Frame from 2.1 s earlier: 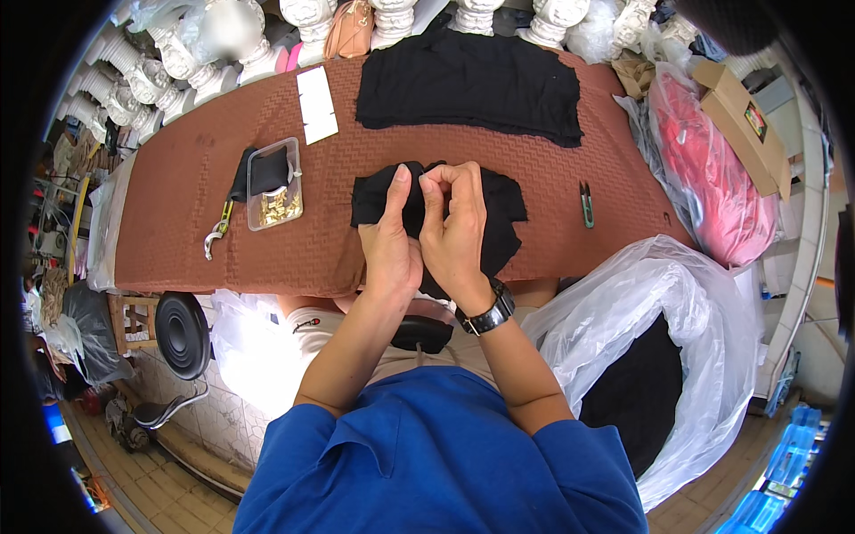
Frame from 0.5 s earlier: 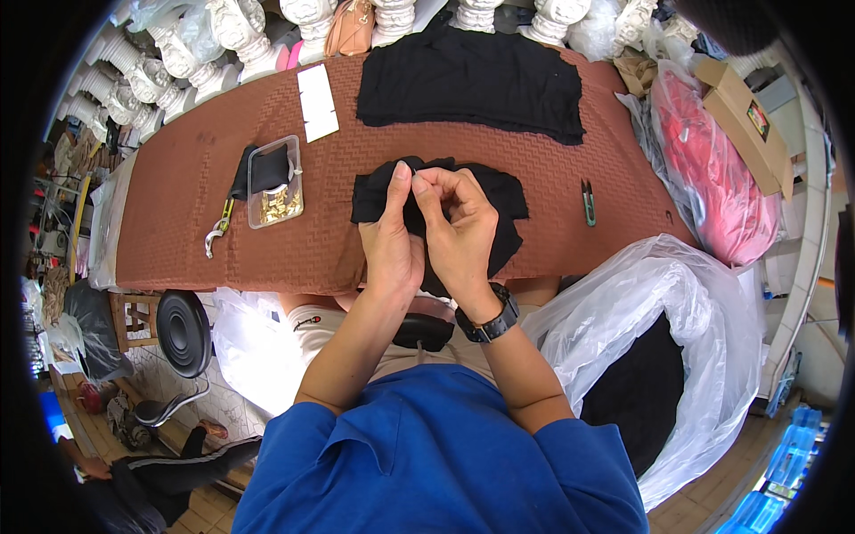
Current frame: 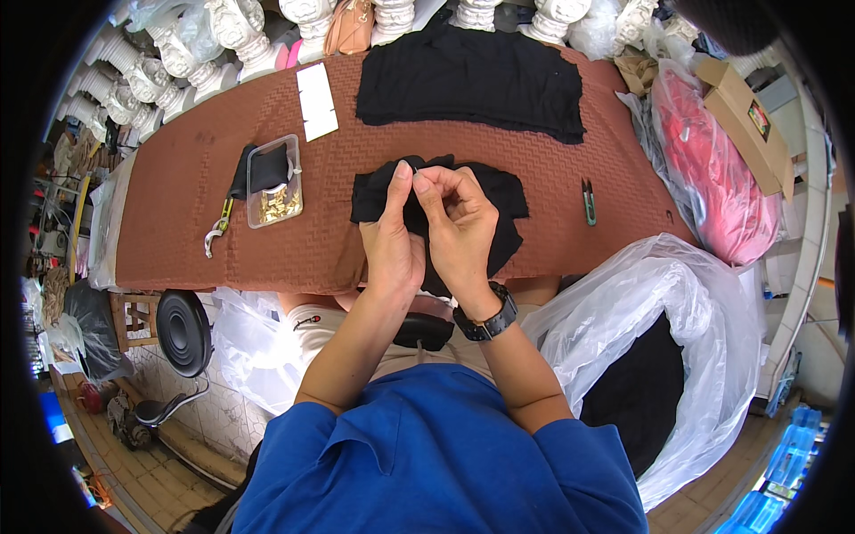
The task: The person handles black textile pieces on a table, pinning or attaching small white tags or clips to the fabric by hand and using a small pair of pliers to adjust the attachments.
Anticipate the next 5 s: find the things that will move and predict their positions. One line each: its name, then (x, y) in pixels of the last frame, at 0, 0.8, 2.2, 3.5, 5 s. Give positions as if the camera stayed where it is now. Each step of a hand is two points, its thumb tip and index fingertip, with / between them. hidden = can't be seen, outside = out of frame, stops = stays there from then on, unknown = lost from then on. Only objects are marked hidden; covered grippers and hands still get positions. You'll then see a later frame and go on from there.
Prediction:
black fabric garment: (438, 222) (438, 223) (438, 222) (473, 219) (439, 227)
right hand: (419, 181)/(418, 176) (419, 180)/(419, 174) (420, 179)/(418, 174) (410, 177)/(433, 174) (438, 176)/(440, 179)

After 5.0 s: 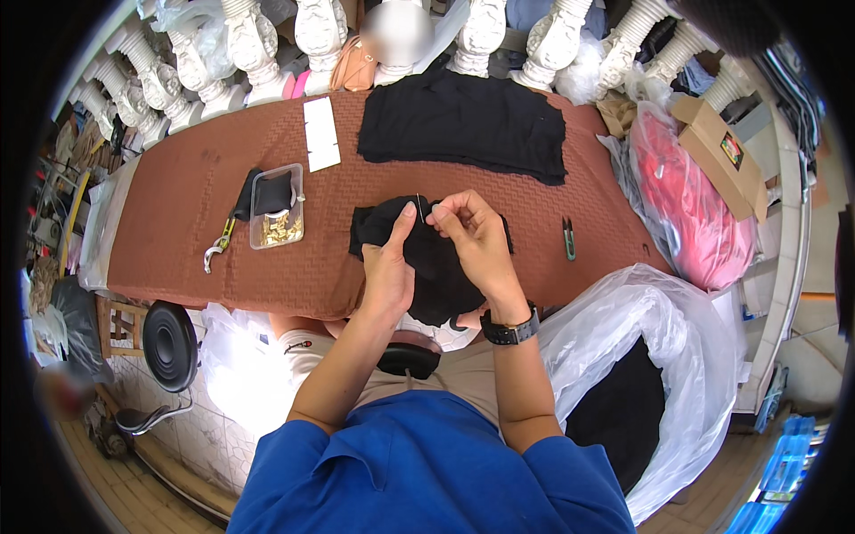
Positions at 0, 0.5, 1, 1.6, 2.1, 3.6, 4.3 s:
sewing needle: (419, 207) (428, 202) (420, 200) (410, 198) (407, 191) hidden hidden
left hand: (409, 209)/(412, 205) (421, 213)/(419, 207) (421, 212)/(420, 208) (405, 203)/(403, 197) (404, 202)/(404, 197) (418, 218)/(416, 216) (424, 240)/(420, 239)
right hand: (434, 211)/(436, 214) (444, 196)/(445, 194) (436, 197)/(438, 194) (424, 222)/(430, 219) (416, 215)/(423, 210) (423, 205)/(425, 210) (544, 70)/(539, 79)

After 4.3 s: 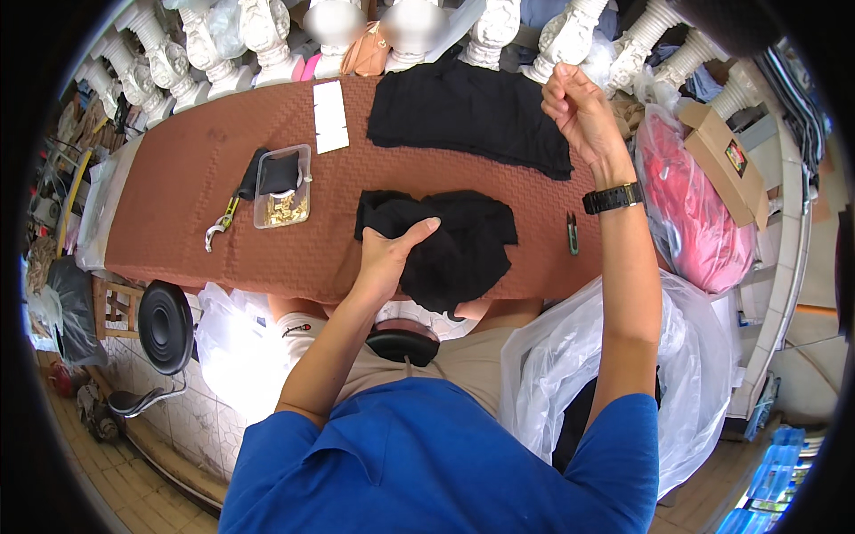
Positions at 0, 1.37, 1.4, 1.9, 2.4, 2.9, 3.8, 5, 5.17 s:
sewing needle: hidden hidden hidden (427, 196) (425, 197) (427, 201) hidden (402, 149) (396, 161)
left hand: (436, 224)/(432, 223) (433, 215)/(431, 213) (432, 214)/(430, 212) (401, 201)/(416, 197) (407, 201)/(418, 198) (415, 207)/(420, 207) (420, 205)/(428, 202) (405, 201)/(373, 163) (387, 186)/(384, 171)
right hand: (563, 66)/(558, 74) (545, 112)/(541, 113) (532, 118)/(529, 117) (445, 199)/(440, 191) (441, 204)/(440, 195) (445, 206)/(443, 199) (426, 187)/(445, 184) (405, 157)/(405, 159) (389, 152)/(391, 154)

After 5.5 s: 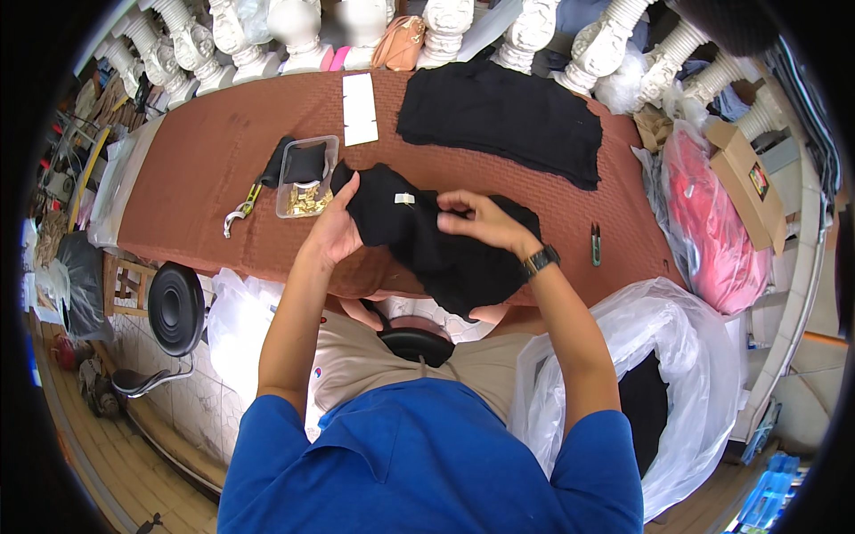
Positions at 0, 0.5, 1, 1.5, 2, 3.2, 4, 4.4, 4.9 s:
sewing needle: (416, 181) (401, 211) (438, 209) (411, 200) hidden (411, 205) stops
small metal tag: (405, 199) (398, 199) (425, 199) (413, 196) (410, 201) (406, 187) stops
left hand: (361, 172)/(390, 180) (371, 188)/(385, 187) (403, 192)/(413, 193) (402, 196)/(407, 195) (402, 197)/(397, 197) (396, 192)/(403, 190) (398, 194)/(409, 195) stops
right hand: (443, 220)/(442, 202) (468, 226)/(467, 218) (477, 149)/(481, 136) (422, 200)/(424, 196) (370, 309)/(366, 299) (414, 215)/(413, 209) unknown

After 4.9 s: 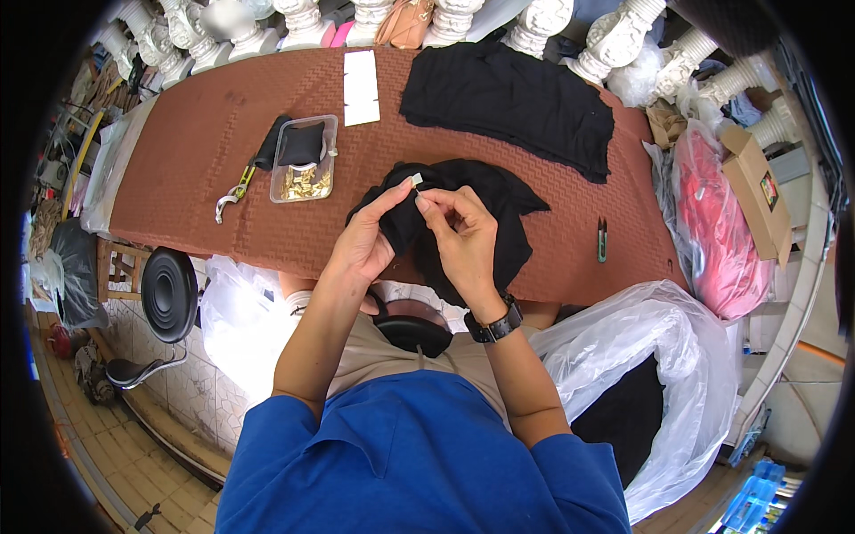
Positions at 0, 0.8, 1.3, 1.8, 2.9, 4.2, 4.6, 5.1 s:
black fabric garment: (452, 223) (452, 223) (452, 223) (441, 230) (450, 223) (447, 225) (459, 222) (473, 213)
left hand: (402, 182)/(413, 181) (402, 184)/(417, 183) (408, 190)/(415, 188) (418, 189)/(415, 182) (404, 183)/(412, 180) (413, 192)/(420, 188) (424, 194)/(419, 182) (399, 195)/(394, 179)
right hand: (423, 205)/(422, 196) (421, 203)/(422, 197) (426, 202)/(428, 191) (440, 169)/(441, 167) (426, 205)/(427, 192) (434, 196)/(432, 186) (433, 189)/(437, 184) (428, 217)/(443, 208)

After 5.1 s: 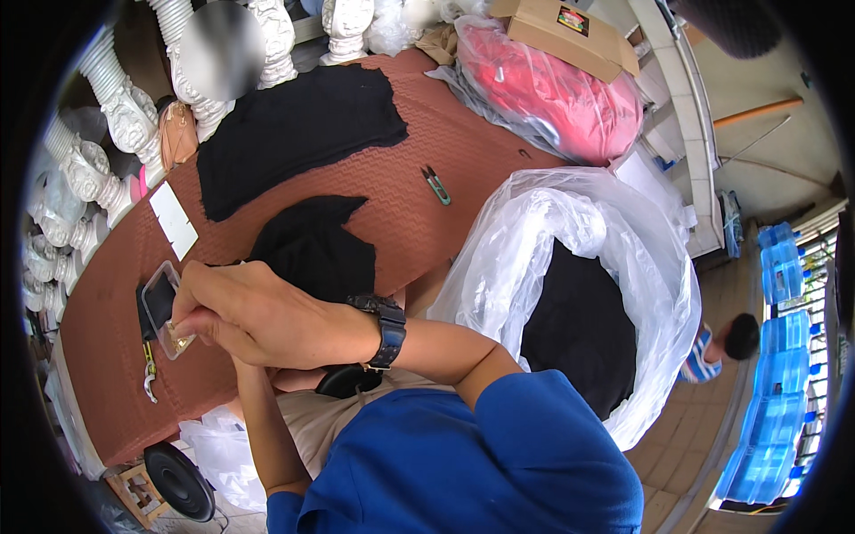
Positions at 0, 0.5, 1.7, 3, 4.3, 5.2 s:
black fabric garment: (310, 254) (287, 275) (279, 284) (292, 280) (270, 294) (274, 288)
left hand: (244, 286)/(235, 276) (231, 272)/(238, 259) (235, 276)/(241, 263) (246, 268)/(241, 269) (236, 272)/(230, 261) (233, 266)/(223, 262)
right hand: (193, 327)/(194, 315) (256, 279)/(255, 273) (254, 276)/(251, 271) (212, 234)/(218, 232) (253, 263)/(245, 257) (243, 278)/(236, 245)

